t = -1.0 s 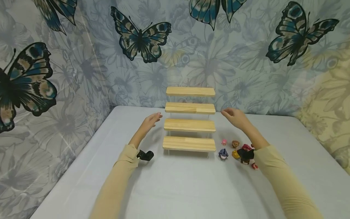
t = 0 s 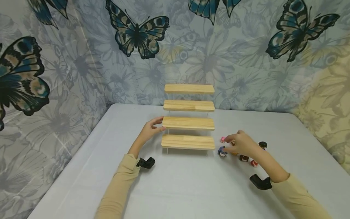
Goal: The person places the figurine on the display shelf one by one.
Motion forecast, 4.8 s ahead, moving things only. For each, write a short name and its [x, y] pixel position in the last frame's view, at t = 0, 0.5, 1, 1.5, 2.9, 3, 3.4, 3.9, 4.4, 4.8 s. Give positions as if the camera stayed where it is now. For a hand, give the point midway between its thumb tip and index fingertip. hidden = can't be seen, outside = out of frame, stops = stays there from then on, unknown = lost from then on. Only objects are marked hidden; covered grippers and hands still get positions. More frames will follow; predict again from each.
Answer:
small blue-purple figurine: [222, 152] [222, 151] [222, 151] [222, 149] [218, 121] [218, 119] [213, 112] [211, 105] [210, 98] [207, 95]
right hand: [229, 147] [228, 152] [227, 152] [227, 150] [228, 121] [228, 119] [224, 112] [221, 104] [221, 98] [217, 95]

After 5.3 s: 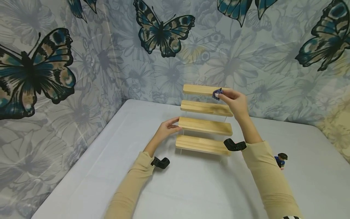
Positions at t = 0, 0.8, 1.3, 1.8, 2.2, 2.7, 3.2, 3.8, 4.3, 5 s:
small blue-purple figurine: [218, 94] [208, 88] [204, 86] [199, 84] [195, 85] [190, 84] stops
right hand: [227, 94] [217, 88] [213, 86] [207, 84] [203, 84] [198, 84] [197, 83] [196, 84] [197, 84] [204, 83]

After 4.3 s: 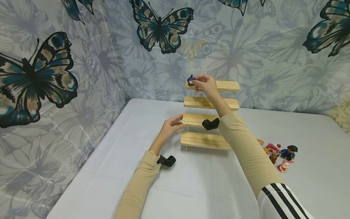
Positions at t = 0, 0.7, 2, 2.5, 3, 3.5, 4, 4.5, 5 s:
right hand: [198, 79] [205, 78] [228, 83] [240, 93] [251, 102] [256, 117] [260, 124] [263, 133] [264, 140]

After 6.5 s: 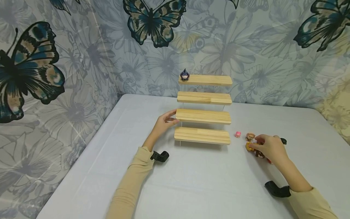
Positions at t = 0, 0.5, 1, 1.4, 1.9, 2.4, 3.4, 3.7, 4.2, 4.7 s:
Winnie the Pooh figurine: [250, 147] [249, 146] [248, 146] [246, 145] [244, 145] [245, 145] [246, 132] [245, 127] [242, 119] [242, 115]
right hand: [258, 144] [254, 143] [251, 144] [248, 144] [248, 140] [250, 141] [253, 129] [252, 125] [250, 118] [249, 114]

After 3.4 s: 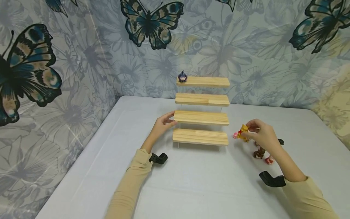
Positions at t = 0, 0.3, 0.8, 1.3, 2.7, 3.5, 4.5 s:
Winnie the Pooh figurine: [243, 133] [243, 128] [239, 120] [240, 116] [230, 105] [222, 101] [215, 94]
right hand: [250, 130] [250, 126] [247, 119] [246, 115] [235, 102] [228, 97] [219, 90]

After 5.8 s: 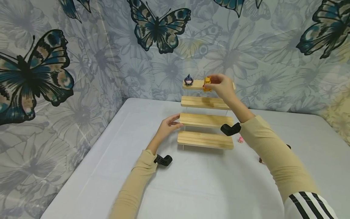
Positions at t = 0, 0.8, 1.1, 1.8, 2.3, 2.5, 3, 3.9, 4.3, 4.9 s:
Winnie the Pooh figurine: [207, 85] [203, 80] stops
right hand: [212, 80] [211, 76] [210, 76] [211, 76] [209, 77] [209, 78] [209, 79] [218, 83] [223, 82] [231, 92]

